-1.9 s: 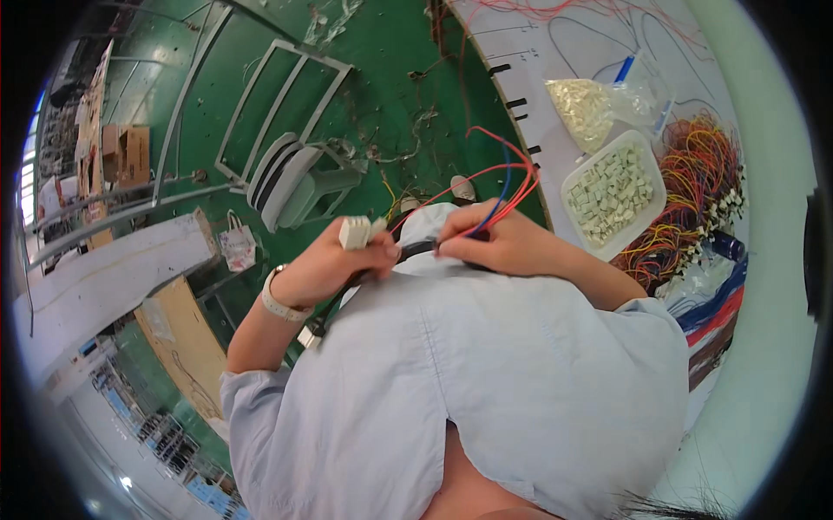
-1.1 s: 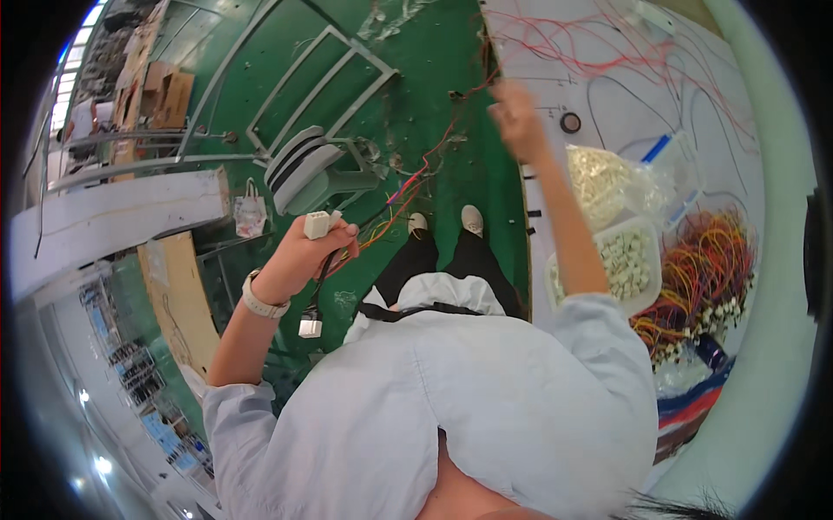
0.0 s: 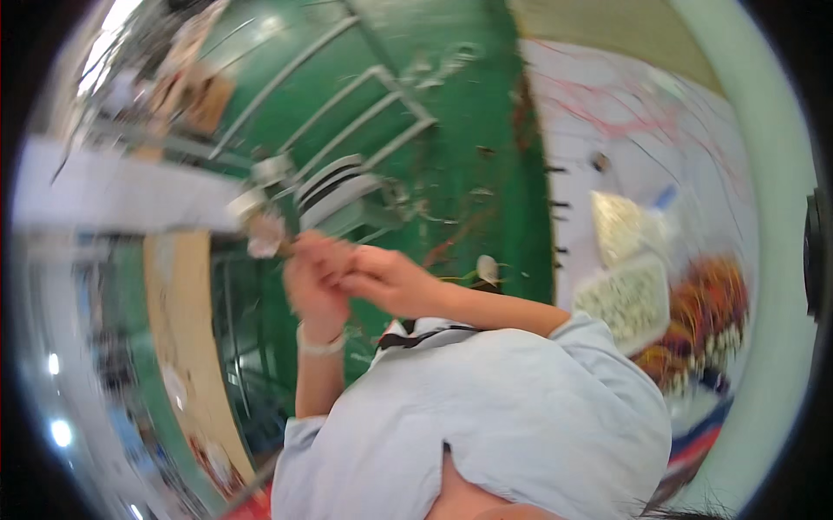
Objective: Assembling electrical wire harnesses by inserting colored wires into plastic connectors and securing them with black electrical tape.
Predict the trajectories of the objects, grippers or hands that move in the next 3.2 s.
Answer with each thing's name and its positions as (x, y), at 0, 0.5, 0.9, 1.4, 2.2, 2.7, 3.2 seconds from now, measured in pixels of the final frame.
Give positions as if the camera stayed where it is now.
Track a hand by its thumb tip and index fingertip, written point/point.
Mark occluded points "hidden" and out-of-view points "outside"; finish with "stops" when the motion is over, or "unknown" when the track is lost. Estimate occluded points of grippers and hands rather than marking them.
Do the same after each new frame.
multicolored wire harness with white connectors: (306, 250) (265, 369) (207, 403) (180, 421) (287, 348) (328, 344) (264, 316)
left hand: (306, 239)/(316, 260) (167, 343)/(169, 352) (139, 406)/(141, 413) (120, 427)/(124, 436) (256, 309)/(273, 306) (305, 311)/(326, 314) (183, 314)/(189, 311)
right hand: (354, 281)/(349, 276) (510, 179)/(501, 195) (482, 185)/(486, 193) (534, 138)/(528, 132) (324, 359)/(329, 369) (338, 325)/(347, 335) (484, 281)/(503, 294)

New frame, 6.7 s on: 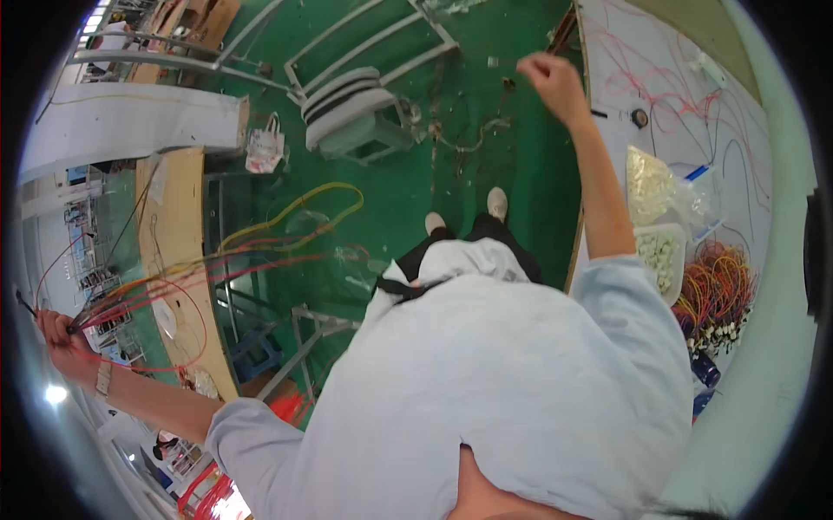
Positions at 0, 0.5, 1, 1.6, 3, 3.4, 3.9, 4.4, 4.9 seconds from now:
multicolored wire harness with white connectors: (124, 302) (139, 294) (248, 193) (300, 165) (354, 183) (338, 147) (202, 119) (229, 108) (325, 134)
left hand: (42, 317)/(45, 330) (50, 318)/(47, 322) (138, 176)/(151, 175) (177, 143)/(185, 147) (320, 107)/(346, 120) (283, 85)/(308, 81) (83, 99)/(94, 93) (78, 85)/(72, 95) (236, 127)/(250, 118)
right hand: (523, 66)/(525, 66) (496, 29)/outside (288, 230)/(267, 177) (433, 194)/(420, 169) (379, 28)/(359, 48) (325, 127)/(370, 150) (360, 154)/(353, 84) (314, 149)/(329, 154) (402, 68)/(400, 94)

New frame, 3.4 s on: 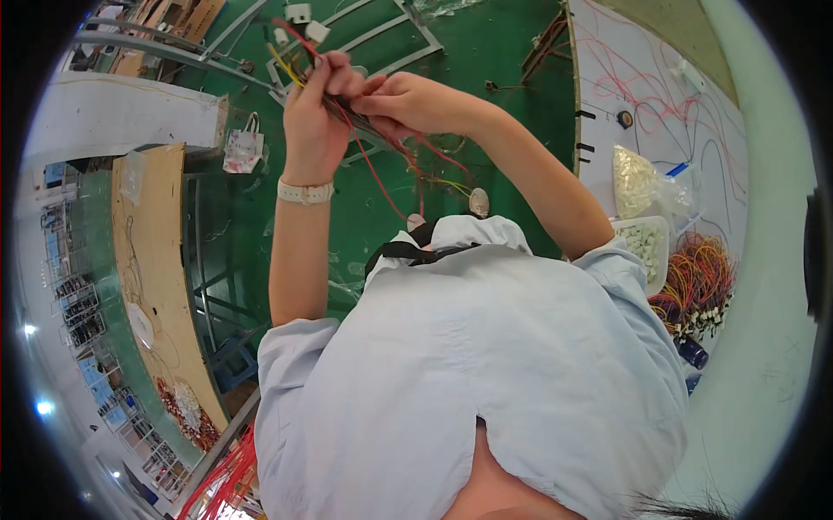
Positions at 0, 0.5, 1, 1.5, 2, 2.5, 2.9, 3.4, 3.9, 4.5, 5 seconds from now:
multicolored wire harness with white connectors: (371, 126) (250, 65) (253, 76) (346, 117) (344, 84) (363, 81) (326, 13) (272, 9) (206, 44) (108, 60) (145, 46)
left hand: (317, 58)/(346, 56) (112, 17)/(132, 7) unknown
right hand: (360, 105)/(403, 132) (382, 139)/(377, 70) (327, 134)/(342, 141) (442, 56)/(436, 81) (354, 71)/(355, 99) (368, 81)/(373, 98) (432, 108)/(423, 56) (369, 112)/(379, 119) (427, 96)/(436, 105) (311, 178)/(294, 164) (278, 119)/(293, 103)

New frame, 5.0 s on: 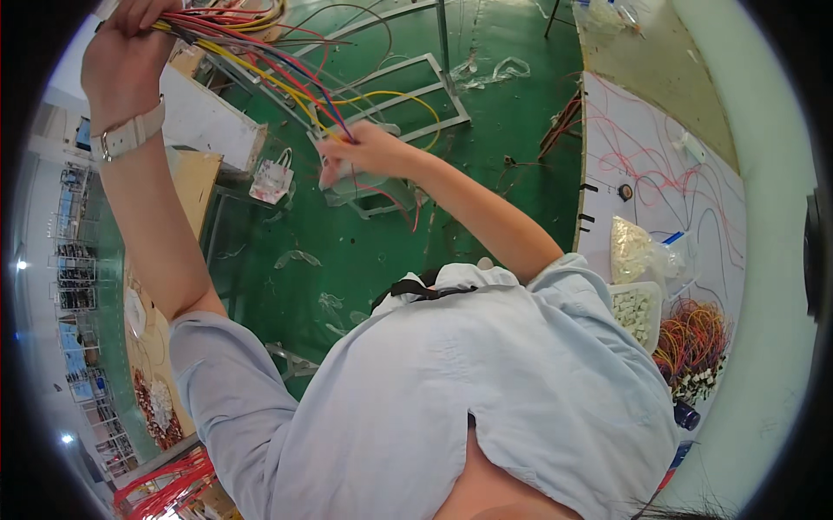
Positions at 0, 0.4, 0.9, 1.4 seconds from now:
multicolored wire harness with white connectors: (247, 49) (370, 139) (462, 162) (465, 173)
left hand: outside/(118, 14) (254, 92)/(270, 94) (444, 130)/(458, 132) (448, 130)/(454, 139)
right hand: (329, 148)/(342, 139) (561, 138)/(558, 153) (448, 115)/(440, 124) (486, 103)/(478, 107)

